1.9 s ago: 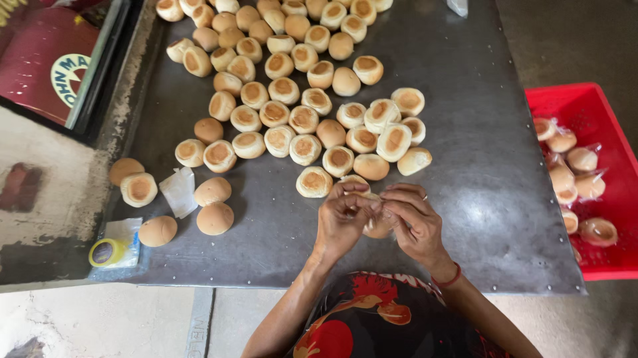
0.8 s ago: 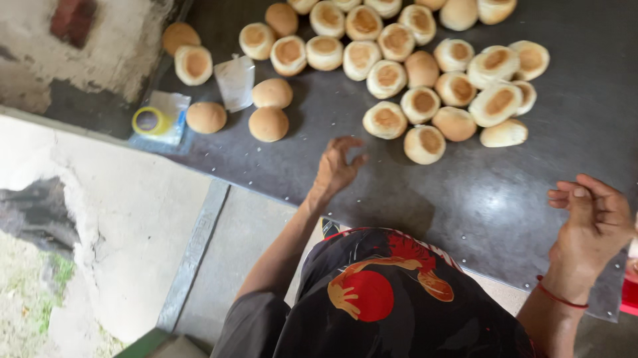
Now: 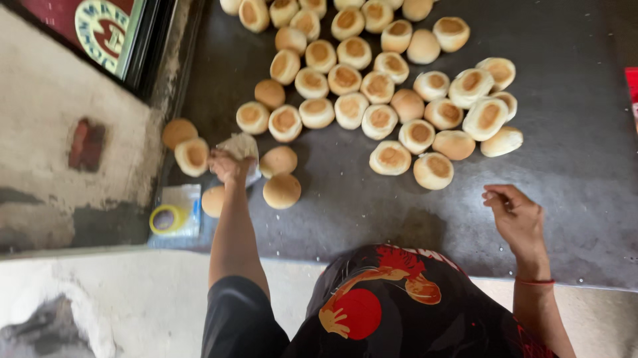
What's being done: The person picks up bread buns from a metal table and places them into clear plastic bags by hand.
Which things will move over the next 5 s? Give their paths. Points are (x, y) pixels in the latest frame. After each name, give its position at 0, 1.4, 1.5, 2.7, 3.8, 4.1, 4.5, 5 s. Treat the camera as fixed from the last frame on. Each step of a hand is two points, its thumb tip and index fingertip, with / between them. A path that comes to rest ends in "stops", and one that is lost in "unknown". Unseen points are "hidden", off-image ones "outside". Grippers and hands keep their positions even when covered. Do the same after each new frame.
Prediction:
stack of clear plastic bags: (242, 156) (347, 205) (347, 205) (354, 207) stops
round bread bun: (434, 171) (434, 171) (434, 171) (434, 171) (434, 171) (434, 171) (434, 171) (442, 160)
clear plastic bag: hidden hidden hidden (398, 162) (393, 191) (392, 189) (372, 198) (346, 150)
left hand: (254, 158)/(214, 152) (338, 197)/(329, 188) (336, 194)/(330, 190) (368, 158)/(370, 157) (380, 180)/(382, 179) (380, 178)/(378, 177) (373, 184)/(376, 190) (351, 163)/(361, 161)
right hand: (493, 196)/(489, 188) (458, 194)/(458, 190) (453, 192)/(452, 188) (437, 147)/(441, 137) (407, 174)/(409, 169) (412, 169)/(428, 151) (393, 181)/(396, 181) (424, 177)/(441, 146)

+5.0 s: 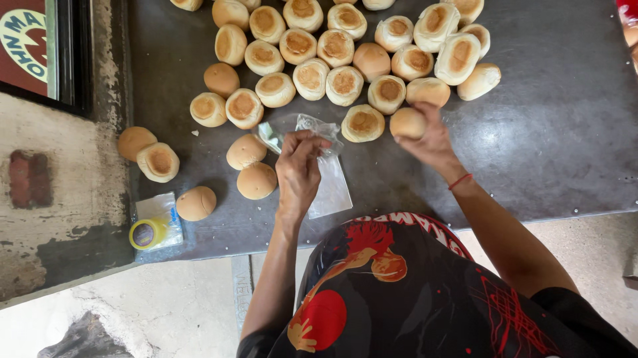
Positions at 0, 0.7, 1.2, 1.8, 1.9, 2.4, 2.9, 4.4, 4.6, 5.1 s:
round bread bun: (408, 124) (376, 121) (358, 134) (341, 172) (348, 167) (361, 153) (351, 114) (361, 133) (360, 138) (369, 166)
clear plastic bag: (304, 134) (334, 105) (338, 132) (343, 165) (349, 160) (364, 148) (358, 108) (362, 131) (361, 141) (369, 163)
left hand: (313, 147)/(322, 143) (346, 134)/(349, 92) (341, 152)/(341, 102) (332, 142)/(346, 103) (334, 144)/(350, 113) (347, 122)/(342, 115) (343, 104)/(339, 94) (355, 117)/(352, 114) (336, 111)/(331, 114) (369, 143)/(368, 133)
right hand: (398, 142)/(409, 106) (367, 140)/(393, 90) (369, 158)/(358, 118) (356, 158)/(358, 148) (361, 151)/(363, 145) (396, 137)/(399, 129) (391, 90)/(387, 92) (367, 114)/(368, 108) (381, 101)/(384, 99) (370, 125)/(366, 120)

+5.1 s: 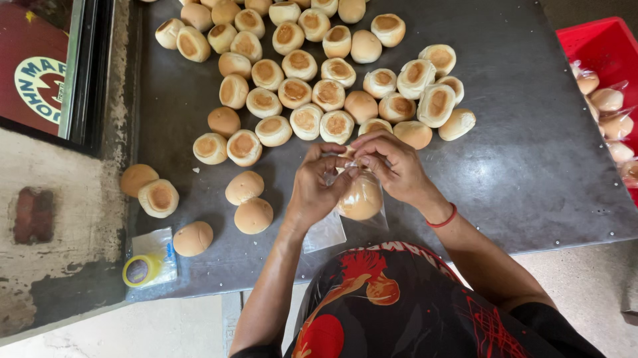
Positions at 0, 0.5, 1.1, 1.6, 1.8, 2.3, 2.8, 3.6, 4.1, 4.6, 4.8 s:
round bread bun: (360, 198) (358, 184) (506, 164) hidden hidden hidden hidden hidden hidden hidden hidden
round bread bun: (355, 161) (355, 161) (355, 161) (355, 161) (355, 161) (355, 161) (353, 158) (346, 170) (330, 178) (329, 157) (359, 228)
clear plastic bag: (361, 195) (358, 182) (508, 164) hidden hidden hidden hidden hidden hidden hidden hidden
clear plastic bag: hidden hidden (358, 196) (371, 175) (376, 169) (351, 186) (327, 179) (334, 181) (326, 175) (332, 160) (358, 221)
left hand: (360, 177)/(359, 168) (357, 165)/(358, 162) (362, 172)/(350, 144) (350, 169)/(354, 161) (349, 169)/(352, 166) (356, 180)/(359, 181) (321, 177)/(311, 171) (335, 187)/(324, 151) (340, 208)/(353, 172) (328, 190)/(325, 185) (336, 194)/(336, 193)
right hand: (361, 161)/(357, 156) (361, 177)/(358, 164) (521, 161)/(518, 160) (393, 166)/(392, 163) (398, 161)/(408, 144) (361, 194)/(371, 175) (354, 183)/(349, 151) (350, 190)/(346, 160) (356, 190)/(353, 177) (376, 184)/(372, 181) (374, 186)/(373, 184)

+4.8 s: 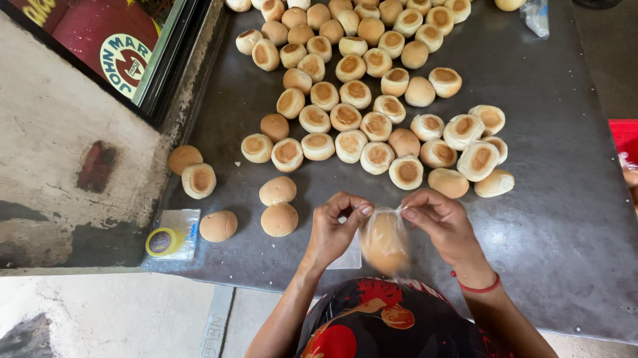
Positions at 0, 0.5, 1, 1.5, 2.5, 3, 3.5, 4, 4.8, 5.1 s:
round bread bun: (385, 249) (364, 202) (374, 242) (373, 232) hidden hidden hidden hidden hidden hidden
clear plastic bag: (385, 242) (364, 204) (374, 242) (373, 233) hidden hidden hidden hidden hidden hidden
clear plastic bag: hidden hidden hidden hidden (356, 218) (401, 194) (391, 218) (391, 215) (385, 218) (382, 224)
left hand: (370, 212)/(369, 212) (367, 210)/(373, 212) (374, 227)/(377, 217) (362, 209)/(360, 207) (363, 208)/(358, 195) (391, 189)/(380, 158) (389, 179)/(382, 172) (384, 194)/(384, 193) (372, 202)/(372, 200) (371, 203)/(370, 200)
right hand: (407, 213)/(406, 210) (380, 231)/(377, 226) (384, 217)/(378, 213) (395, 222)/(393, 219) (400, 211)/(401, 192) (404, 182)/(416, 147) (414, 176)/(413, 171) (411, 177)/(409, 174) (400, 187)/(398, 186) (398, 191)/(396, 188)

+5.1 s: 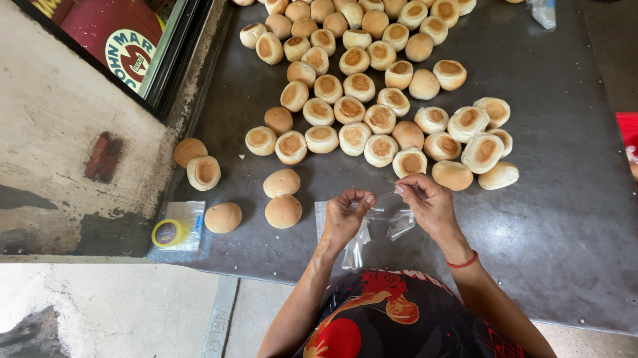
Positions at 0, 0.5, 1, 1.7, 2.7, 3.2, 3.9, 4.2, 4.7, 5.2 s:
round bread bun: (410, 163) (410, 163) (410, 163) (410, 163) (410, 163) (410, 163) (410, 163) (414, 155) (394, 148) (403, 168)
clear plastic bag: (384, 219) (380, 226) (370, 183) (370, 182) (348, 192) (343, 166) (357, 214) (324, 198) (342, 163) (357, 180)
left hand: (374, 197)/(373, 195) (361, 196)/(358, 196) (326, 170)/(329, 172) (326, 184)/(324, 188) (365, 194)/(359, 183) (378, 194)/(368, 171) (356, 188)/(356, 184) (320, 204)/(331, 194) (363, 169)/(357, 138) (371, 192)/(369, 149)
right hand: (401, 186)/(399, 183) (394, 196)/(393, 192) (423, 176)/(418, 176) (417, 168)/(418, 177) (375, 205)/(379, 200) (395, 179)/(401, 177) (374, 189)/(375, 188) (386, 178)/(400, 146) (404, 157)/(406, 126) (394, 188)/(413, 143)

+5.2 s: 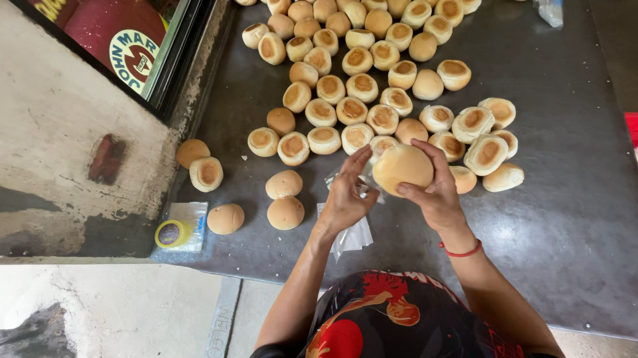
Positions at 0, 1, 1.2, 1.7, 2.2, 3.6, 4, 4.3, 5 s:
round bread bun: (403, 170) (393, 187) (385, 193) (382, 181) (382, 134) (399, 195) (434, 217) (632, 210) hidden
clear plastic bag: (357, 181) (352, 196) (351, 183) (381, 184) (384, 143) (394, 197) (432, 219) (633, 212) hidden
clear plastic bag: hidden hidden hidden hidden hidden (361, 242) (368, 233) (404, 184) (381, 229)
left hand: (372, 192)/(369, 150) (375, 202)/(375, 164) (372, 208)/(377, 171) (370, 189)/(374, 161) (374, 172)/(372, 165) (394, 186)/(393, 186) (391, 193)/(386, 173) (375, 143)/(370, 119) (376, 171)/(382, 165)
right hand: (394, 189)/(413, 143) (384, 200)/(408, 161) (384, 209)/(386, 168) (396, 190)/(398, 167) (421, 171)/(417, 167) (404, 184)/(405, 179) (471, 217)/(466, 221) (506, 210)/(508, 202) (415, 163)/(411, 154)

